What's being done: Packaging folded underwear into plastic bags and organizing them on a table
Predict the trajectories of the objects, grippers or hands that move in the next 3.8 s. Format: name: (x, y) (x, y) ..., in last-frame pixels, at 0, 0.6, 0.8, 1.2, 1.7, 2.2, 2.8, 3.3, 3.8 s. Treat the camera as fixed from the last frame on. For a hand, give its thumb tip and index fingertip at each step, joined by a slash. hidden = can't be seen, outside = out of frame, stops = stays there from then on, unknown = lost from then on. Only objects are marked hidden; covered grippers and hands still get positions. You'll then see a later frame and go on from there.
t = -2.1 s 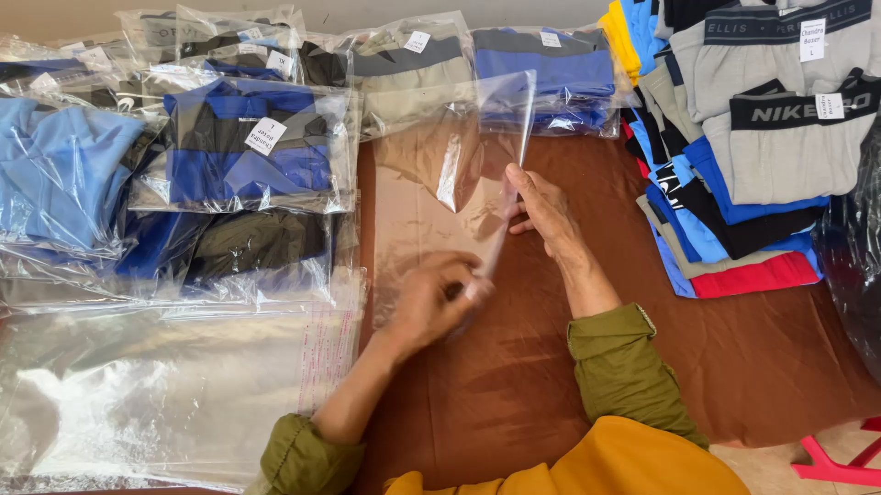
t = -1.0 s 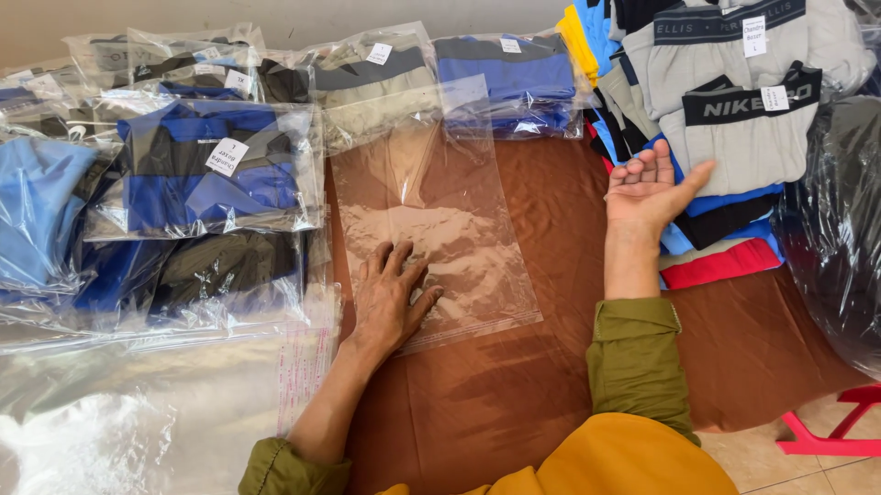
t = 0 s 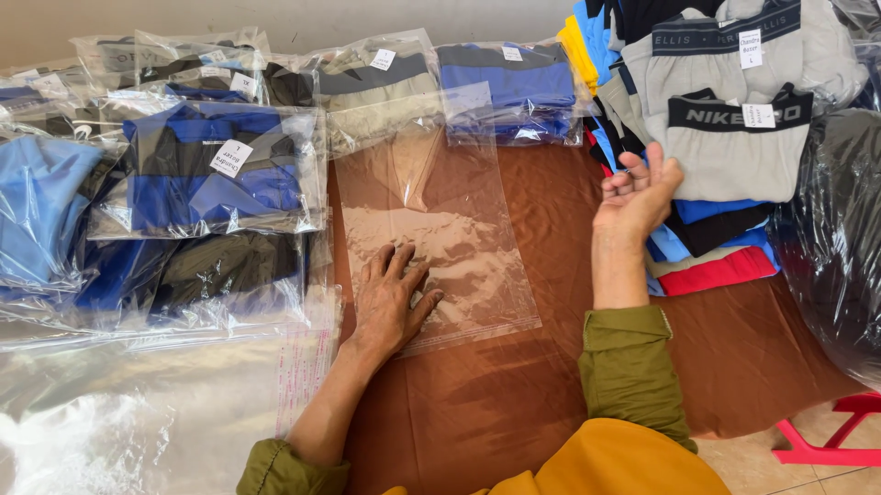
clear plastic bag: (431, 227) (414, 227) (409, 232) (406, 229) (409, 229) (409, 232) stops
grey Nike Pro underwear: (734, 146) (506, 213) (484, 219) (476, 227) (480, 224) (473, 225) (448, 222) (423, 224) (397, 237)
left hand: (442, 294)/(428, 268) (435, 297)/(425, 271) (429, 302)/(419, 275) (436, 289)/(424, 264) (460, 303)/(441, 268) (457, 294)/(431, 255) (452, 298)/(421, 238) (406, 252)/(433, 239) (382, 241)/(389, 239)
right hand: (676, 160)/(654, 146) (466, 214)/(442, 205) (425, 229)/(393, 245) (509, 190)/(525, 209) (523, 196)/(532, 196) (516, 205)/(513, 159) (435, 265)/(440, 207) (436, 250)/(425, 214) (468, 204)/(493, 229)

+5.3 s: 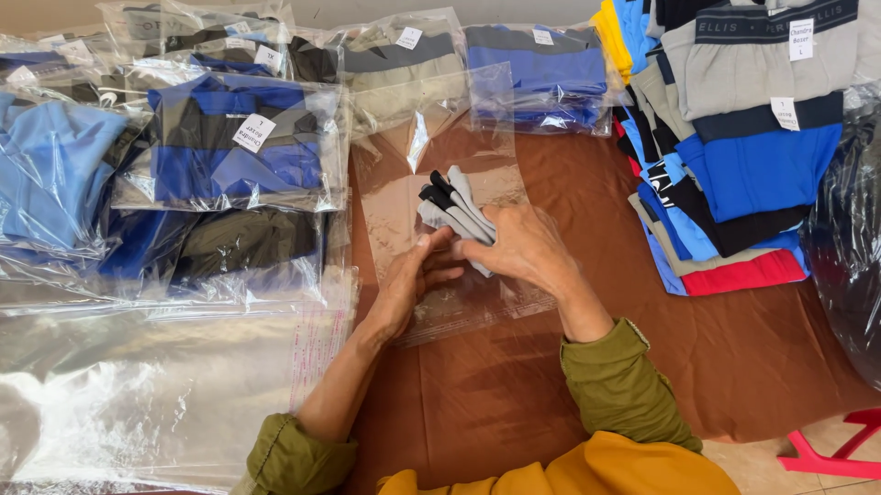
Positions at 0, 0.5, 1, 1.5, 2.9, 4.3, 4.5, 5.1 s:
clear plastic bag: (446, 213) (464, 206) (457, 227) (454, 229) (446, 147) (432, 144) (434, 148) (444, 163)
grey Nike Pro underwear: (457, 213) (510, 193) (489, 180) (504, 190) (487, 217) (463, 198) (462, 185) (465, 176)
left hand: (425, 239)/(449, 231) (476, 309)/(474, 279) (470, 291)/(461, 271) (477, 296)/(473, 288) (494, 244)/(462, 205) (444, 255)/(369, 211) (447, 270)/(386, 207) (477, 291)/(419, 210)
right hand: (453, 247)/(484, 239) (525, 213)/(542, 210) (505, 200)/(516, 196) (527, 207)/(550, 209) (507, 232)/(525, 235) (479, 208)/(488, 211) (485, 202)/(490, 202) (485, 193)/(485, 187)

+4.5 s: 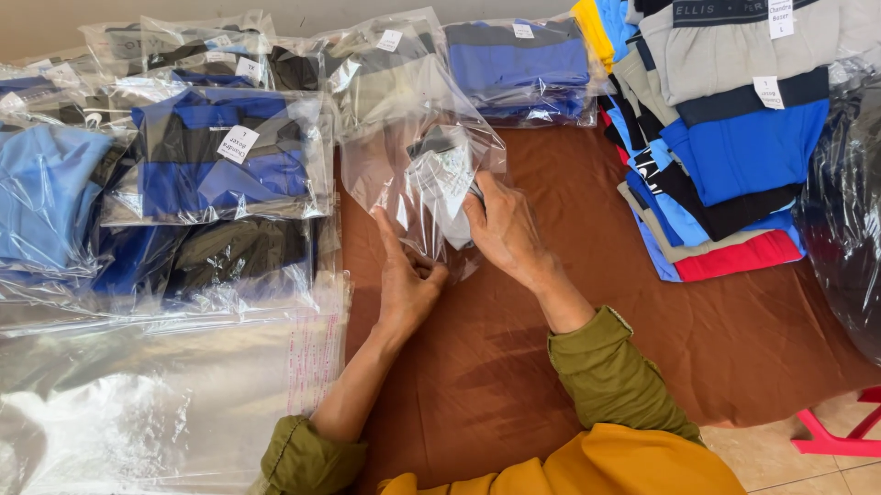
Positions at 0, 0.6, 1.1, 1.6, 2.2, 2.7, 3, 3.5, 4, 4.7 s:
clear plastic bag: (416, 148) (426, 162) (435, 164) (433, 164) (432, 167) (448, 188) (450, 208) (454, 260) stops
grey Nike Pro underwear: (446, 183) (449, 174) (437, 181) (444, 183) (442, 184) (455, 205) (457, 228) (454, 265) stops
left hand: (437, 269)/(372, 210) (465, 288)/(403, 211) (453, 283)/(424, 216) (449, 286)/(445, 219) (433, 280)/(435, 221) (413, 269)/(427, 225) (400, 297)/(433, 271) (373, 227)/(358, 208) (360, 232)/(349, 205) (373, 231)/(375, 226)
right hand: (469, 199)/(475, 199) (470, 190)/(470, 184) (468, 198)/(473, 153) (473, 202)/(483, 173) (510, 174)/(510, 164) (536, 239)/(547, 247) (530, 205)/(528, 198) (538, 198)/(532, 210) (533, 204)/(533, 210) (535, 184)/(532, 184)

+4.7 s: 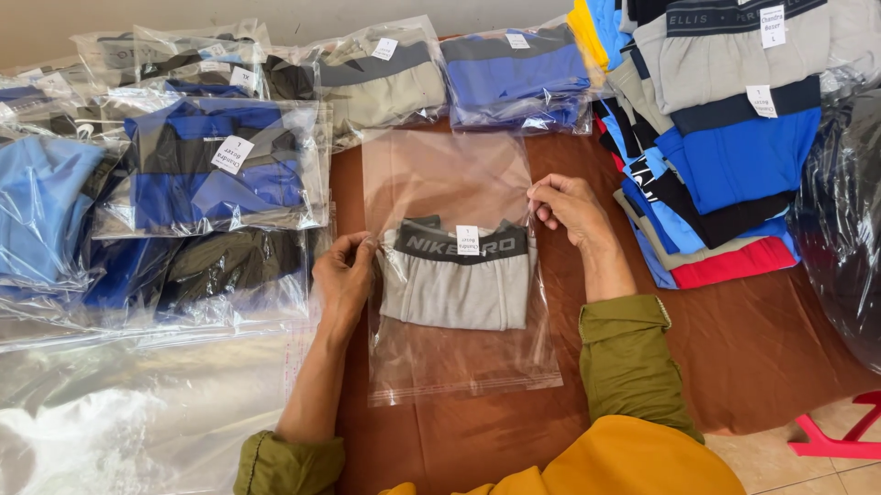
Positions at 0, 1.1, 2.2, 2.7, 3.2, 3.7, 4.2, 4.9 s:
clear plastic bag: (456, 267) (454, 262) (454, 259) (457, 258) (446, 255) (443, 251) (441, 249) (448, 244)
grey Nike Pro underwear: (454, 276) (454, 269) (454, 267) (454, 264) (451, 252) (448, 247) stops
left hand: (369, 242)/(370, 236) (369, 246)/(369, 243) (373, 257)/(376, 262) (395, 276)/(378, 266) (402, 284)/(379, 262) (403, 284)/(380, 261) (403, 284)/(378, 260) (395, 308)/(376, 247)
right hand: (530, 193)/(527, 193) (534, 176)/(530, 173) (529, 204)/(526, 208) (533, 236)/(529, 231) (513, 214)/(518, 222) (512, 211)/(511, 216) (512, 214)/(510, 214) (519, 229)/(523, 231)

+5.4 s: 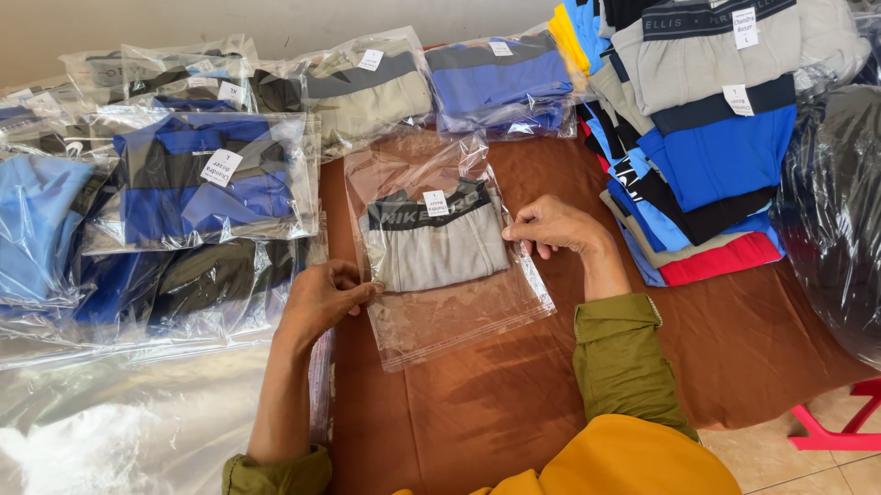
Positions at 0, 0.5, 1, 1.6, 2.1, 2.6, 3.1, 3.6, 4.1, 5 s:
clear plastic bag: (440, 247) (440, 248) (441, 244) (444, 236) (440, 220) (438, 226) (453, 234) (454, 226) (463, 257) (453, 323)
grey Nike Pro underwear: (435, 239) (436, 240) (435, 239) (433, 222) (434, 200) (442, 207) (464, 213) (458, 216) (453, 229) (438, 241)
left hand: (377, 292)/(365, 278) (380, 304)/(371, 305) (376, 301)/(372, 302) (365, 261)/(365, 263) (359, 252)/(358, 252) (339, 244)/(339, 242) (368, 263)/(371, 255) (334, 252)/(337, 246) (366, 288)/(362, 287) (363, 255)/(353, 230)
right hand: (511, 236)/(514, 241) (509, 245)/(516, 250) (511, 248)/(516, 249) (515, 220)/(514, 225) (540, 167)/(538, 173) (541, 186)/(539, 191) (546, 157)/(543, 162) (558, 170)/(552, 170) (550, 202)/(554, 217) (513, 203)/(512, 207)

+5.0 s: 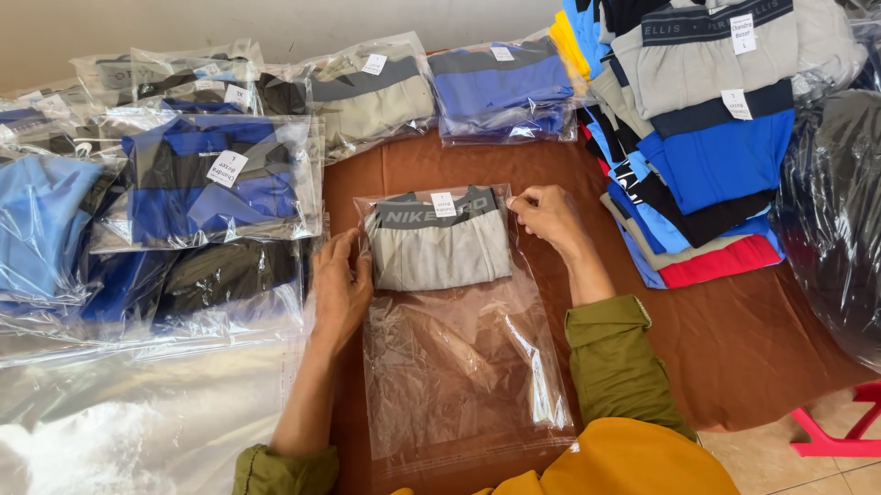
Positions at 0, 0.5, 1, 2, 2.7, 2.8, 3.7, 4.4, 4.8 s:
clear plastic bag: (454, 323) (453, 304) (454, 308) (454, 308) (455, 306) (455, 307) (448, 283) stops
grey Nike Pro underwear: (439, 242) (436, 227) (436, 229) (436, 229) (436, 229) (437, 229) (427, 207) stops
left hand: (365, 256)/(356, 231) (355, 252)/(344, 223) (434, 282)/(404, 237) (432, 284)/(402, 238) (366, 271)/(355, 271) (366, 271)/(358, 272) (359, 272)/(359, 275) (370, 280)/(371, 280) (369, 285)/(372, 286)
right hand: (513, 205)/(513, 209) (514, 186)/(509, 184) (512, 204)/(507, 203) (471, 216)/(476, 173) (508, 225)/(516, 231) (505, 228)/(513, 232) (512, 227)/(513, 230) (512, 236)/(511, 237) (513, 233)/(512, 239)

